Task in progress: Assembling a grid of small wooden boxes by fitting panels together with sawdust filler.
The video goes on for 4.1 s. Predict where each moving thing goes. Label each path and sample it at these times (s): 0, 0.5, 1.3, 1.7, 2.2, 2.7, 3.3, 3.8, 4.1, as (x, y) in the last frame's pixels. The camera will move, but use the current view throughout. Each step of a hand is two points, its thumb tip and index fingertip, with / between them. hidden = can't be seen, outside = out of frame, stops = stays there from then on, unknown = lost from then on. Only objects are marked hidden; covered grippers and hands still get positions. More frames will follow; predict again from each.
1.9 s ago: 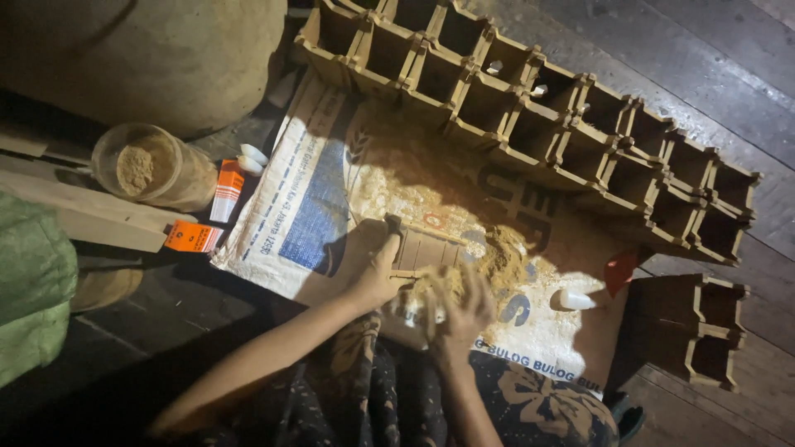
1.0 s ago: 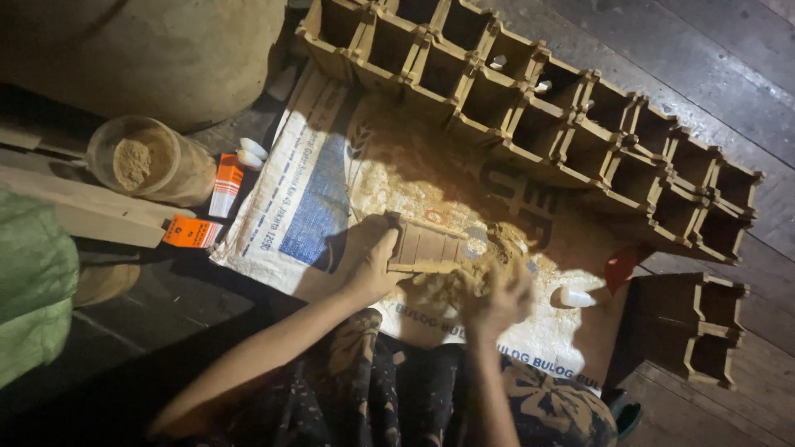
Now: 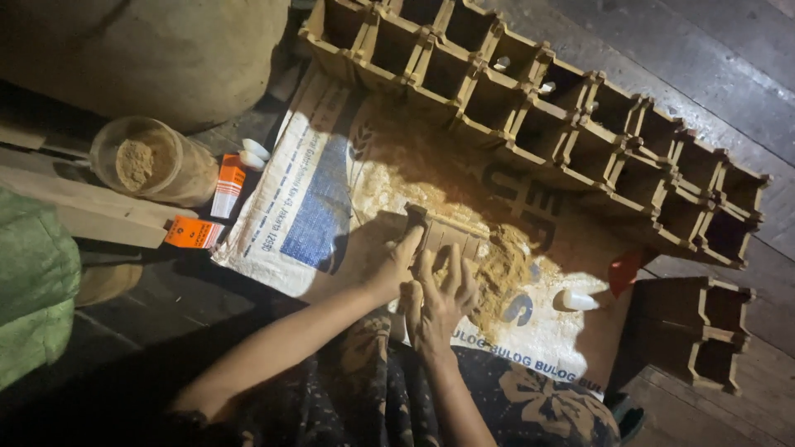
left hand: (423, 271)/(427, 232) (420, 273)/(436, 235) (420, 275)/(420, 244) (417, 278)/(425, 250) (415, 270)/(426, 239) (413, 268)/(419, 234) (415, 267)/(417, 243) (413, 274)/(421, 243) (407, 274)/(410, 255)
right hand: (415, 279)/(422, 253) (415, 283)/(417, 257) (499, 279)/(494, 286) (413, 275)/(415, 257) (418, 281)/(422, 253) (427, 291)/(433, 265) (451, 280)/(454, 267) (479, 284)/(484, 282) (471, 276)/(481, 268)

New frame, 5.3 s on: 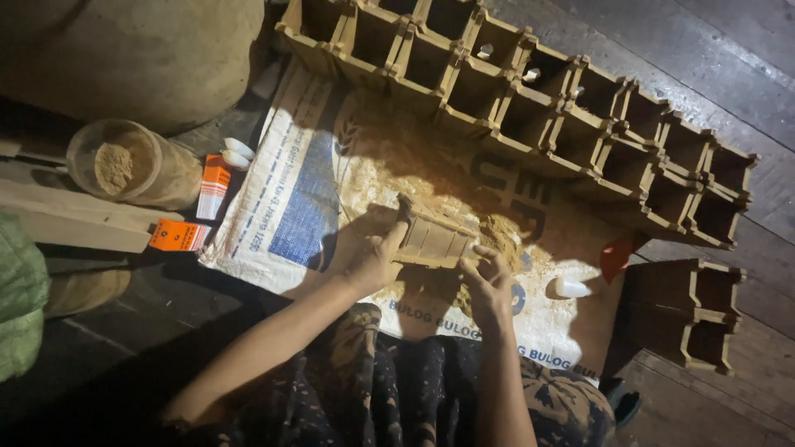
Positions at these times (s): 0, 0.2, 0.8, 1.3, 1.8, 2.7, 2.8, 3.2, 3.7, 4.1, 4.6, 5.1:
right hand: (461, 263)/(476, 248) (457, 276)/(467, 249) (480, 284)/(483, 278) (451, 264)/(461, 256) (481, 253)/(491, 247) (464, 272)/(453, 259) (457, 274)/(444, 258) (463, 273)/(456, 269) (469, 266)/(467, 271) (427, 269)/(415, 262) (472, 275)/(476, 269) (442, 253)/(442, 257)

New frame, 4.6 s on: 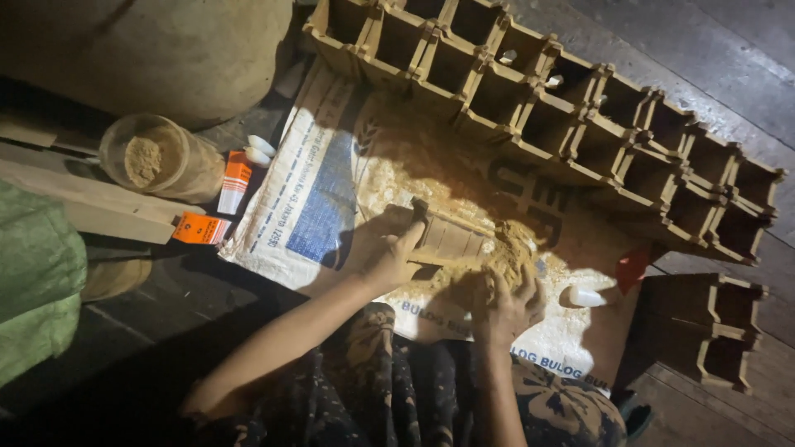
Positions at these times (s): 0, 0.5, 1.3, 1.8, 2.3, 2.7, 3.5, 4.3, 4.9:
right hand: (483, 279)/(488, 273) (454, 256)/(454, 260) (471, 292)/(482, 280) (469, 269)/(481, 266) (471, 267)/(485, 255) (467, 267)/(479, 253) (488, 278)/(492, 277) (470, 275)/(491, 257) (472, 271)/(479, 272)

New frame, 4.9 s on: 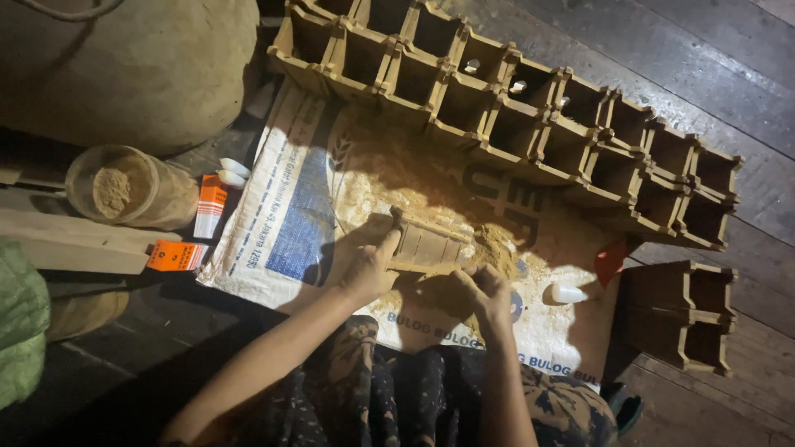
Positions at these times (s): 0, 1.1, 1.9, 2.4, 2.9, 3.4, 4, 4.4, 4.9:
right hand: (455, 276)/(463, 276) (449, 271)/(440, 268) (456, 284)/(432, 267) (482, 292)/(462, 274) (473, 293)/(468, 289) (449, 280)/(438, 277) (434, 285)/(436, 276) (460, 288)/(460, 295) (426, 281)/(422, 271)

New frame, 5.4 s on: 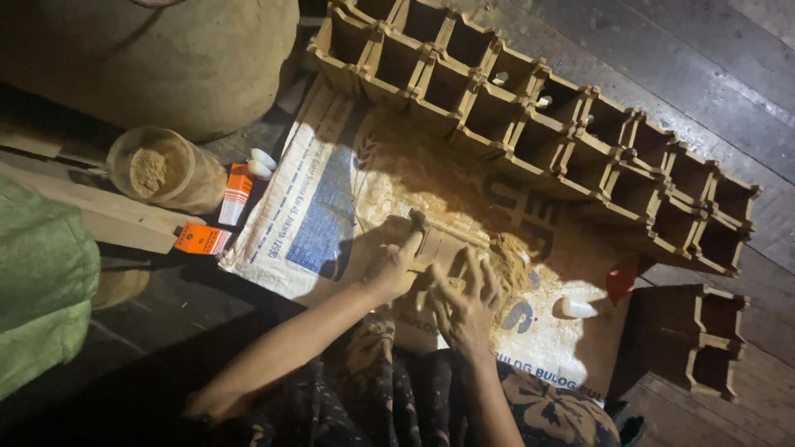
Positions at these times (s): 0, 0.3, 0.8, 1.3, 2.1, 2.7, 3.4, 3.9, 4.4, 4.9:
small white glue bottle: (579, 308) (579, 308) (579, 308) (581, 305) (501, 292) (435, 298) (431, 300) (430, 302) (440, 299) (449, 298)
right hand: (433, 289)/(432, 267) (427, 288)/(432, 266) (427, 288)/(427, 268) (572, 297)/(605, 317) (489, 301)/(498, 293) (438, 304)/(443, 293) (436, 304)/(438, 290) (434, 303)/(436, 291) (444, 303)/(449, 289) (448, 299)/(453, 290)

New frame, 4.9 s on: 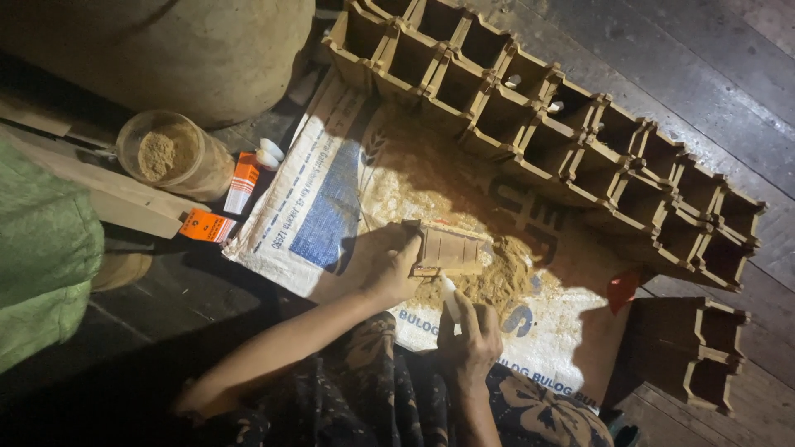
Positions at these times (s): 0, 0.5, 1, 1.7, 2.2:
small white glue bottle: (452, 300) (459, 300) (468, 300) (479, 299) (497, 301)
right hand: (451, 301)/(456, 293) (460, 301)/(463, 295) (463, 298)/(473, 293) (476, 294)/(483, 293) (494, 295)/(503, 296)

